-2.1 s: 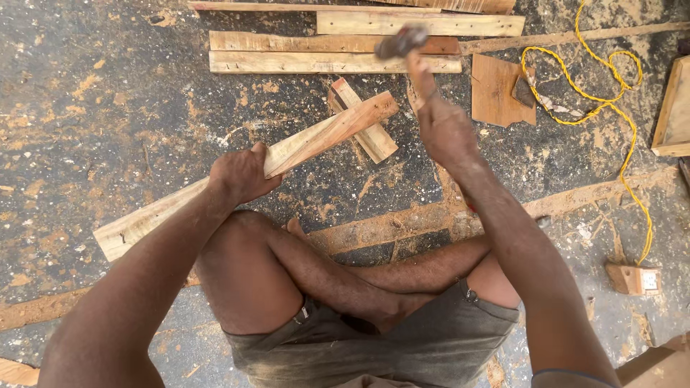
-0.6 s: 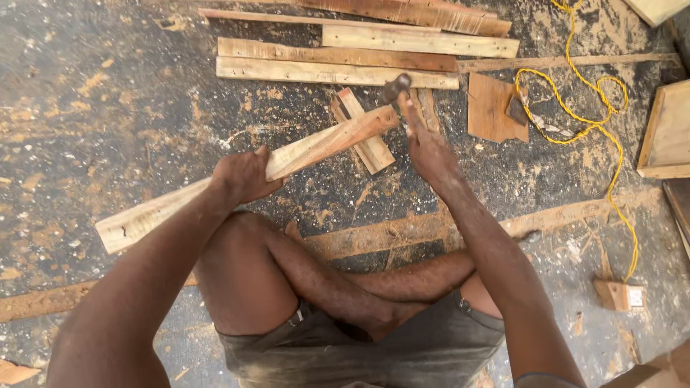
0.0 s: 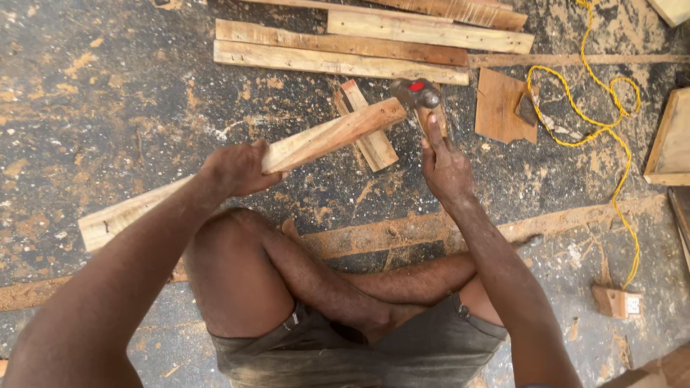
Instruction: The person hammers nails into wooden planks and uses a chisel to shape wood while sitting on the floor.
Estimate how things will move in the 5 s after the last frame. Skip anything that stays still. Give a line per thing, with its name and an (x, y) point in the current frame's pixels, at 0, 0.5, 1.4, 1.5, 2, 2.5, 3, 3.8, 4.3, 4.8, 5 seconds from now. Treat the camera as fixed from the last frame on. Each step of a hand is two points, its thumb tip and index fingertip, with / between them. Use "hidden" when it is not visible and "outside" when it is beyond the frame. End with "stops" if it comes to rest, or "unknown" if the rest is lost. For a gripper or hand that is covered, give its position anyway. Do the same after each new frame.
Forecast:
long pale wooden plank with reddish end: (246, 172) (237, 164) (233, 163) (238, 157) (257, 147) (261, 146) (273, 141) (291, 79) (195, 98) (219, 137) (249, 137)
hammer with red-tipped wooden handle: (440, 151) (441, 147) (456, 177) (463, 190) (452, 216) (452, 219) (448, 215) (446, 225) stops
left hand: (283, 173)/(254, 151) (287, 167)/(260, 144) (284, 172)/(262, 144) (284, 171)/(261, 142) (267, 167)/(265, 131) (263, 163)/(261, 129) (269, 156)/(270, 120) (268, 81)/(303, 62) (255, 109)/(210, 120) (221, 114)/(212, 119) (248, 119)/(238, 124)
right hand: (427, 150)/(432, 120) (426, 142)/(430, 114) (445, 159)/(455, 139) (462, 166)/(483, 143) (454, 184)/(456, 179) (454, 187)/(458, 180) (449, 184)/(449, 183) (446, 195)/(445, 194) (419, 200)/(423, 178) (458, 198)/(457, 184) (542, 243)/(545, 250)

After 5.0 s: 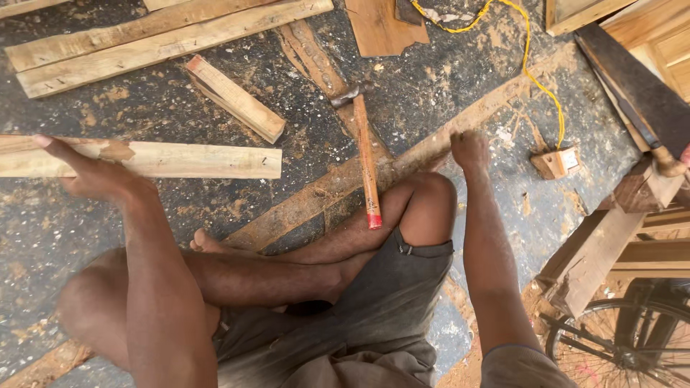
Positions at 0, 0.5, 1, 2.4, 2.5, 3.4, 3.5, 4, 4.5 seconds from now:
long pale wooden plank with reddish end: (75, 157) outside (15, 154) (134, 259) (137, 258) (87, 279) (78, 279) (122, 250) (117, 266)
chisel with dark wooden handle: (434, 144) (453, 137) (328, 191) (355, 374) (355, 376) (352, 352) (352, 354) (357, 363) (356, 348)
left hand: (49, 140)/(58, 147) outside/(23, 123) outside/(20, 127) (136, 266)/(150, 235) (135, 265)/(156, 236) (112, 282)/(107, 267) (113, 283)/(113, 265) (134, 260)/(153, 241) (146, 273)/(139, 239)
right hand: (449, 132)/(456, 137) (439, 129)/(443, 114) (334, 211)/(323, 183) (361, 386)/(352, 378) outside/(352, 380) (350, 366)/(348, 361) (350, 366)/(349, 360) (357, 373)/(352, 378) (353, 361)/(347, 366)

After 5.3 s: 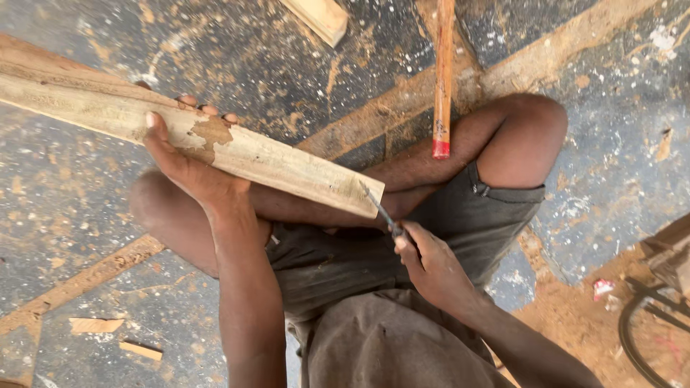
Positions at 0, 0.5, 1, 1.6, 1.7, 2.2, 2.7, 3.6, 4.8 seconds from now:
long pale wooden plank with reddish end: (129, 111) (42, 130) (40, 41) (72, 16) (72, 17) (73, 16) outside outside (166, 79)
chisel with dark wooden handle: (396, 230) (355, 142) (334, 114) (336, 117) (335, 118) (338, 119) (340, 125) (359, 108) (345, 87)
left hand: (149, 127)/(143, 94) (61, 140)/(83, 112) (90, 35)/(132, 36) (67, 12)/(109, 7) (65, 12)/(112, 6) (64, 13)/(109, 7) outside outside (178, 52)/(197, 49)
right hand: (398, 243)/(395, 235) (354, 151)/(361, 142) (329, 115)/(345, 105) (327, 121)/(337, 124) (325, 122)/(337, 126) (334, 120)/(345, 109) (327, 141)/(334, 134) (340, 105)/(342, 82) outside

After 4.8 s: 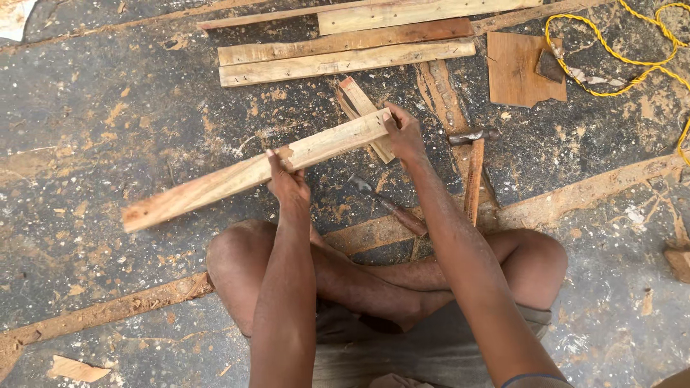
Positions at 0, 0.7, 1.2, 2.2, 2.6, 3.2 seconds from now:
long pale wooden plank with reddish end: (259, 169) (249, 181) (248, 179) (263, 182) (257, 183) (253, 180)
hammer with red-tipped wooden handle: (473, 194) (473, 194) (457, 203) (465, 195) (443, 153) (430, 141)
left hand: (269, 152)/(280, 151) (308, 160)/(262, 151) (335, 163)/(326, 131) (337, 165)/(328, 124) (342, 162)/(326, 120) (342, 157)/(335, 119)
right hand: (385, 118)/(383, 103) (399, 130)/(408, 107) (461, 178)/(466, 173) (464, 172)/(469, 166) (449, 150)/(459, 119) (441, 138)/(443, 107)

